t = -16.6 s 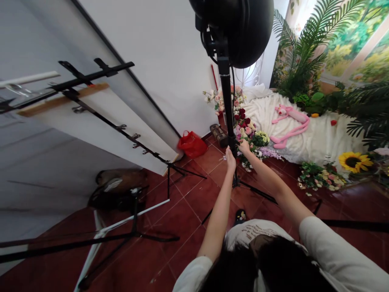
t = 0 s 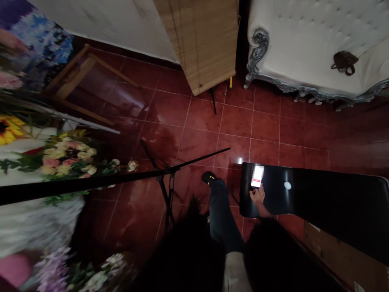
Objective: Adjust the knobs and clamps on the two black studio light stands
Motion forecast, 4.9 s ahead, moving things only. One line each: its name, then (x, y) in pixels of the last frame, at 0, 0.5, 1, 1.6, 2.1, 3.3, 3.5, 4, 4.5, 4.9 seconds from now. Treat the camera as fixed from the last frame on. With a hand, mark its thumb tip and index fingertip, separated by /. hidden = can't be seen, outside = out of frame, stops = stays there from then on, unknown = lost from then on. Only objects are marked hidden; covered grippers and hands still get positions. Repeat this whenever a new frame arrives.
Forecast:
black light stand with red-striped strobe: (55, 187) outside hidden hidden hidden hidden hidden hidden hidden hidden
right hand: (251, 192)/(252, 195) (251, 203)/(251, 206) (186, 191)/(183, 198) unknown

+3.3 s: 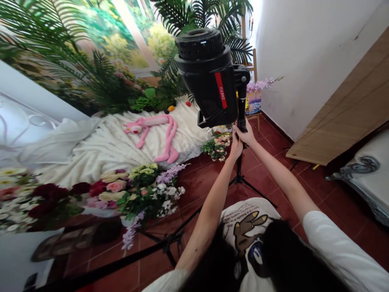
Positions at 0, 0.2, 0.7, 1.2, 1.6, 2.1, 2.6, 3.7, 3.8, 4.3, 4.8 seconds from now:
black light stand with red-striped strobe: (242, 120) (244, 116) (246, 102) (246, 104) (246, 105) (247, 105) (246, 104) (245, 104) (245, 104) (170, 230) (170, 230)
right hand: (232, 125)/(236, 121) (234, 121)/(236, 118) (231, 104)/(235, 98) (242, 127)/(245, 117) (248, 143)/(251, 146) (247, 139)/(252, 150) (246, 144)/(252, 150) (249, 139)/(250, 153) (250, 139)/(249, 152) (195, 170)/(201, 180) (104, 235)/(111, 242)

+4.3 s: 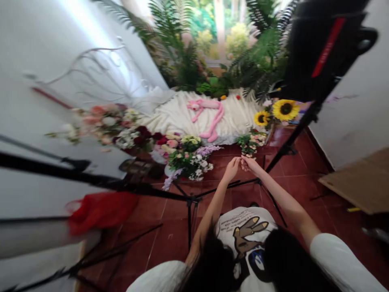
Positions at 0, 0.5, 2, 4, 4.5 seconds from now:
black light stand with round reflector lamp: (79, 176) (79, 176) (81, 158) (58, 147) (55, 145)
left hand: (240, 157)/(243, 162) (130, 191)/(132, 192) (125, 189)/(125, 182) (89, 182)/(99, 173) (103, 189)/(127, 181)
right hand: (240, 155)/(242, 164) (174, 171)/(177, 178) (135, 177)/(135, 175) (133, 177)/(137, 174) (131, 176)/(135, 178)

